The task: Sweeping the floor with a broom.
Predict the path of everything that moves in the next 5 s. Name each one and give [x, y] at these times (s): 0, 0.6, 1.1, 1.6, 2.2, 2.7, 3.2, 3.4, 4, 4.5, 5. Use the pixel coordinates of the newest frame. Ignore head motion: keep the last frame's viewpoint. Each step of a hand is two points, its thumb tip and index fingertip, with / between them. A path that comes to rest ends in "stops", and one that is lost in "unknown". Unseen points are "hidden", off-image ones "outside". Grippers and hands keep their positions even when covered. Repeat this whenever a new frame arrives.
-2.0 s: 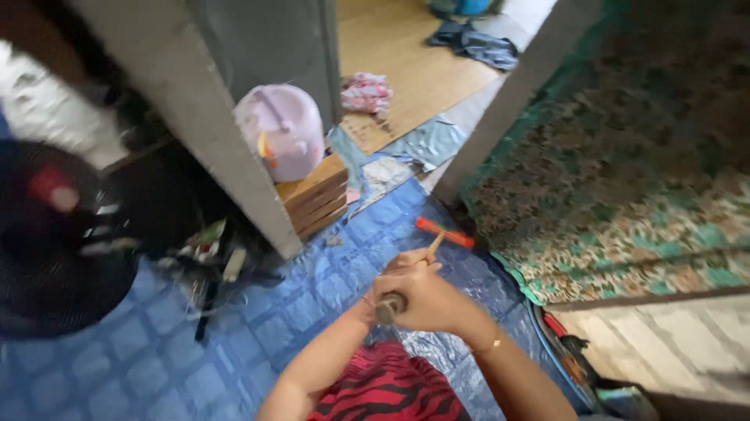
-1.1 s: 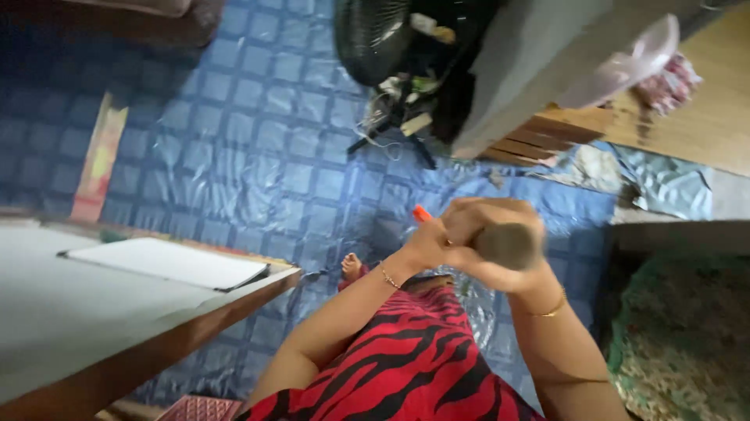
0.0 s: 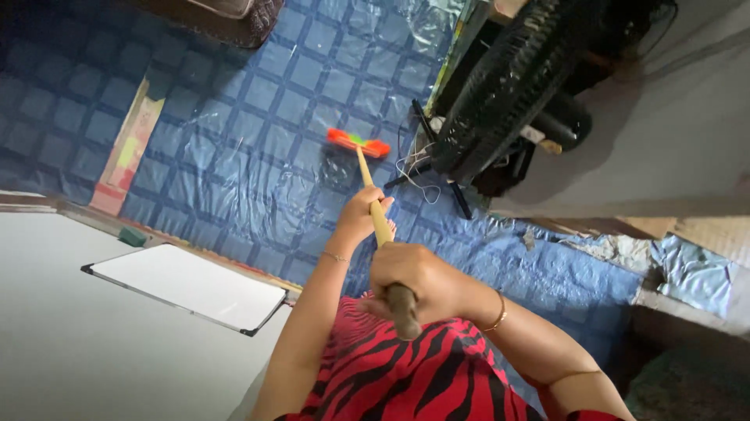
broom with yellow handle and orange head: [376, 210] [367, 106] [365, 24] outside outside outside outside outside outside outside outside
left hand: [392, 202]/[380, 205] [383, 115]/[369, 121] [389, 51]/[376, 51] [332, 46]/[320, 54] outside outside outside outside outside outside outside
right hand: [369, 309]/[392, 295] [425, 126]/[444, 136] [356, 66]/[347, 39] outside outside outside outside outside outside outside outside

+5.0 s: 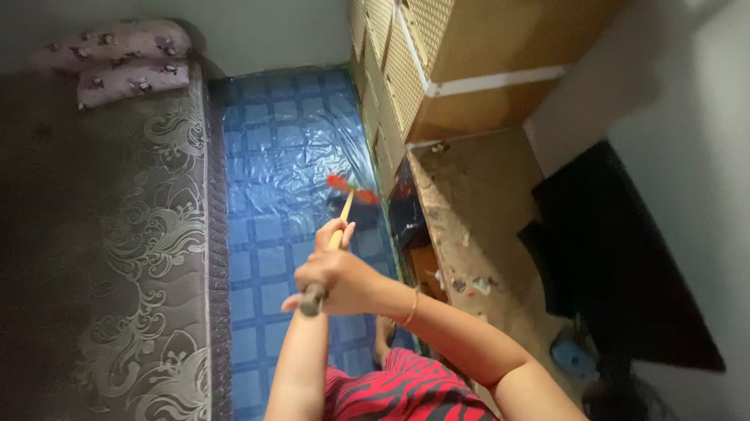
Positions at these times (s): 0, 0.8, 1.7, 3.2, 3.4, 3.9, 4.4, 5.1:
broom with yellow handle and orange head: [336, 237] [360, 200] [323, 220] [312, 8] [309, 20] [301, 123] outside [247, 48]
left hand: [351, 227]/[339, 223] [368, 215]/[362, 217] [331, 242]/[331, 243] [337, 45]/[330, 52] [331, 42]/[324, 51] [314, 160]/[310, 162] outside/[271, 5] [265, 84]/[267, 89]
right hand: [292, 313]/[317, 292] [396, 120]/[402, 147] [345, 133]/[353, 150] outside [298, 0]/outside [303, 37]/[310, 42] outside outside

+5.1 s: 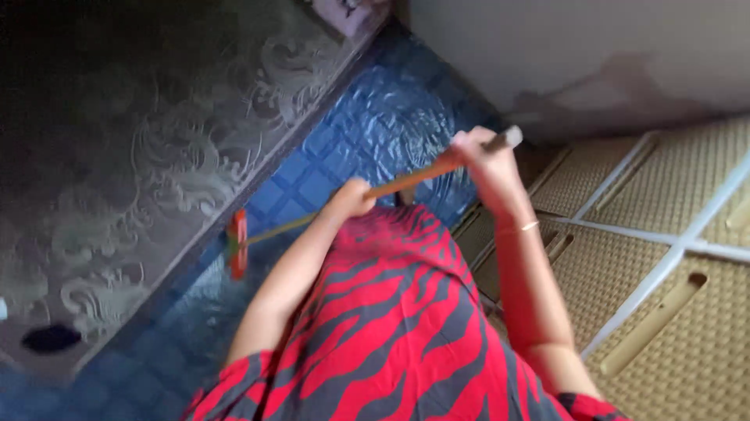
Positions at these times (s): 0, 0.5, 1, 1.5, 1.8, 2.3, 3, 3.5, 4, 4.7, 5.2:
broom with yellow handle and orange head: [375, 193] [469, 47] [391, 118] [507, 26] [444, 51] [353, 173] [396, 138] [282, 237] [304, 274] [253, 263] [296, 245]
left hand: [374, 194]/[370, 197] [486, 76]/[476, 82] [384, 125]/[378, 133] [518, 28]/[491, 44] [464, 57]/[456, 56] [346, 163]/[341, 172] [400, 124]/[403, 124] [278, 215]/[275, 224] [265, 261]/[276, 243] [258, 237]/[254, 245] [310, 187]/[296, 179]
right hand: [457, 137]/[460, 151] [454, 131]/[466, 111] [455, 45]/[468, 49] outside [484, 113]/[495, 80] [418, 121]/[422, 120] [402, 194]/[412, 170] [312, 203]/[315, 199] [254, 346]/[258, 311] [280, 253]/[276, 244] [194, 355]/[202, 320]

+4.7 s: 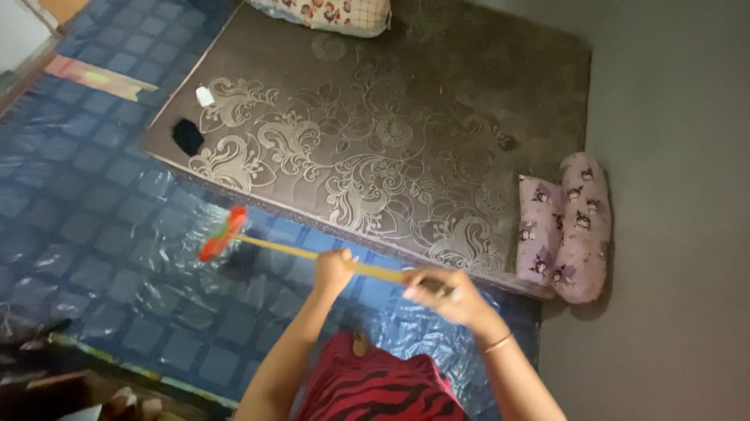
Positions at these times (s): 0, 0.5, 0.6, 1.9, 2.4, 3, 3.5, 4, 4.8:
broom with yellow handle and orange head: [354, 268] [412, 300] [404, 285] [415, 265] [430, 266] [545, 371] [520, 353] [625, 414] outside
left hand: [354, 260]/[347, 259] [436, 290]/[435, 277] [426, 279]/[427, 261] [394, 249]/[392, 260] [401, 246]/[400, 260] [508, 346]/[505, 349] [484, 329]/[474, 337] [565, 381]/[563, 382] [449, 381]/[459, 393]
right hand: [409, 292]/[410, 285] [348, 264]/[371, 260] [351, 262]/[377, 258] [492, 293]/[495, 268] [542, 254]/[521, 243] [576, 369]/[579, 351] [632, 363]/[627, 360] [669, 408]/[667, 401] outside/[601, 420]

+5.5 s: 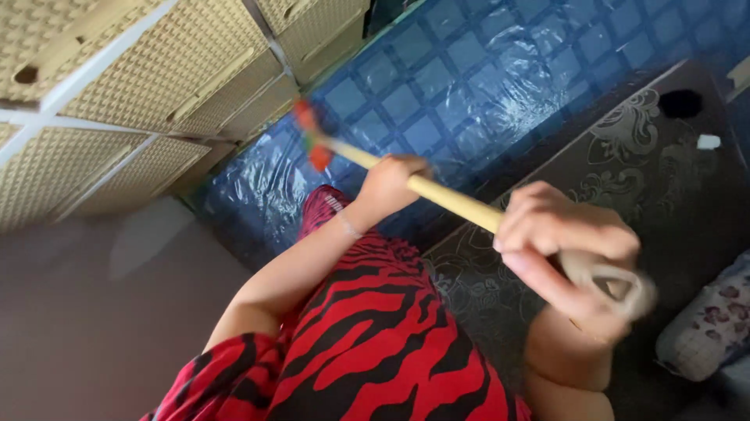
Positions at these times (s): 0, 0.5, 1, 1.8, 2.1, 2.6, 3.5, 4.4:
broom with yellow handle and orange head: [420, 185] [485, 103] [453, 107] outside outside outside outside outside
left hand: [427, 179]/[420, 177] [481, 120]/[469, 117] [434, 144]/[431, 140] [580, 43]/[561, 38] [566, 50]/[557, 43] outside outside outside
right hand: [492, 245]/[503, 249] [484, 239]/[519, 215] [569, 76]/[571, 96] outside outside outside outside outside

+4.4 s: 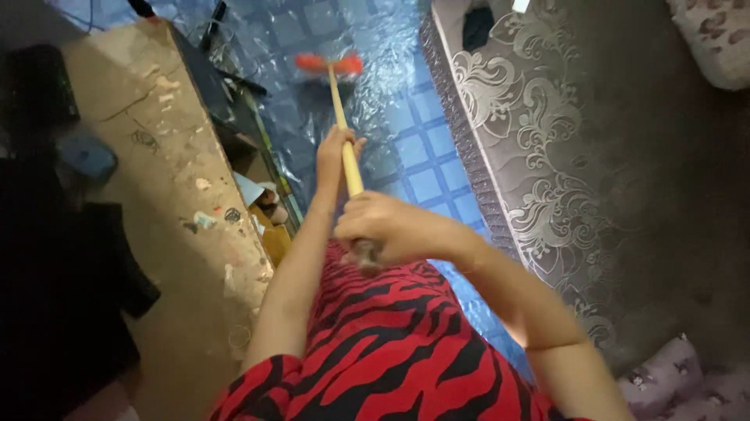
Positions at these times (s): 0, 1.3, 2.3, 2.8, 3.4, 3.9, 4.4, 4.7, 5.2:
broom with yellow handle and orange head: [348, 152] [597, 349] [621, 300] [610, 267] [498, 104] [565, 74] outside outside outside
left hand: [363, 142]/[355, 140] [569, 354]/[567, 342] [591, 300]/[598, 292] [577, 289]/[565, 287] [484, 104]/[480, 101] [545, 108]/[540, 103] [463, 6]/[456, 3] [489, 11]/[485, 18] outside/[470, 0]
right hand: [359, 260]/[358, 246] [685, 368]/[693, 365] outside/[748, 394] [638, 238]/[645, 248] [531, 138]/[545, 132] outside/[685, 14] outside outside outside

